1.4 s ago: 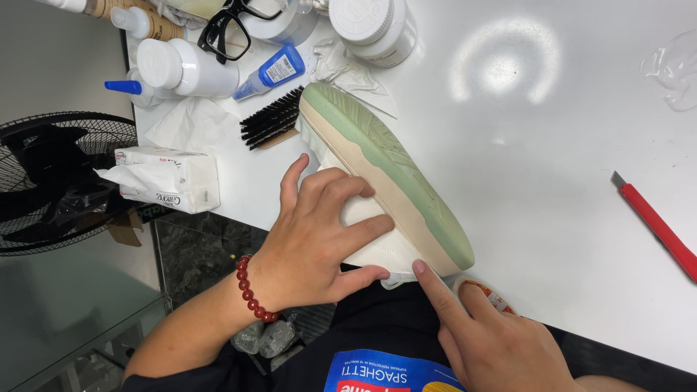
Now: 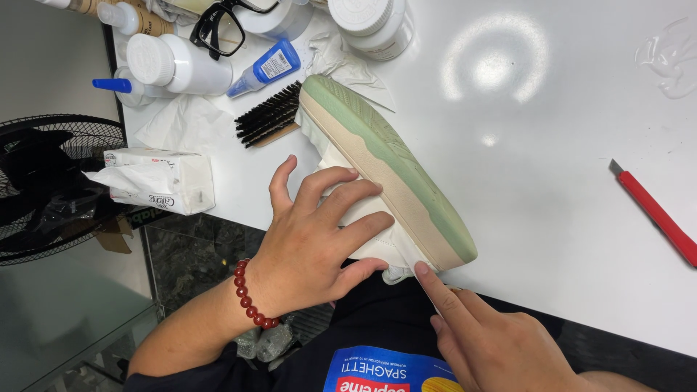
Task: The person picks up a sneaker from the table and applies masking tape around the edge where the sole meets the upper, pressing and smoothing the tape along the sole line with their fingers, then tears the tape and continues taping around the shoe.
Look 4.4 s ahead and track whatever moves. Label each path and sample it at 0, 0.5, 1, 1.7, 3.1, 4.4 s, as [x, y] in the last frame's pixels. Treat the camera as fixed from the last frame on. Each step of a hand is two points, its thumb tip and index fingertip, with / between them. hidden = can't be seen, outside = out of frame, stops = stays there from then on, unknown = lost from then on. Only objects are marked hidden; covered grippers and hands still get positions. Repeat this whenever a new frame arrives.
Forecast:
green and cream sneaker: [382, 182] [383, 183] [386, 184] [386, 182] [386, 185] [374, 194]
left hand: [383, 269]/[387, 226] [382, 269]/[385, 219] [385, 270]/[386, 220] [384, 270]/[395, 229] [383, 276]/[397, 234] [389, 256]/[399, 247]
right hand: [440, 332]/[430, 270] [438, 337]/[432, 269] [439, 334]/[430, 266] [447, 325]/[431, 262] [456, 332]/[435, 265] [450, 326]/[429, 271]

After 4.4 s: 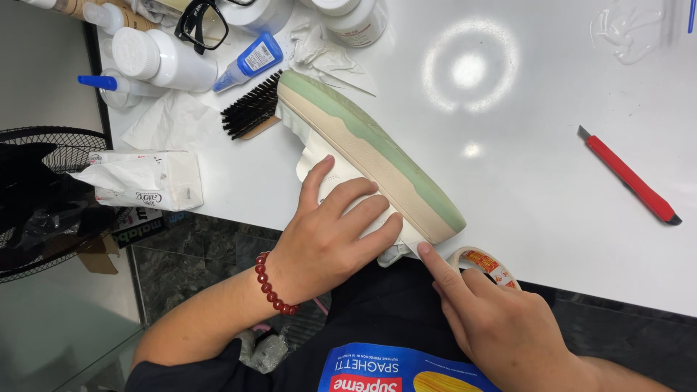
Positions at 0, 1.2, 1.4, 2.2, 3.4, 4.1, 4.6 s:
green and cream sneaker: [366, 167] [363, 165] [365, 164] [365, 165] [394, 195] [398, 208] [399, 208]
roll of masking tape: [485, 274] [476, 261] [476, 262] [475, 260] [487, 288] [494, 274] [488, 298]
left hand: [383, 227]/[391, 217] [398, 243]/[407, 235] [397, 241]/[409, 231] [396, 238]/[406, 232] [413, 240]/[416, 242] [406, 245]/[409, 244] [406, 245]/[405, 254]
right hand: [443, 298]/[421, 243] [441, 285]/[422, 237] [438, 285]/[423, 243] [438, 286]/[421, 240] [442, 322]/[438, 264] [452, 314]/[448, 265] [476, 316]/[480, 253]

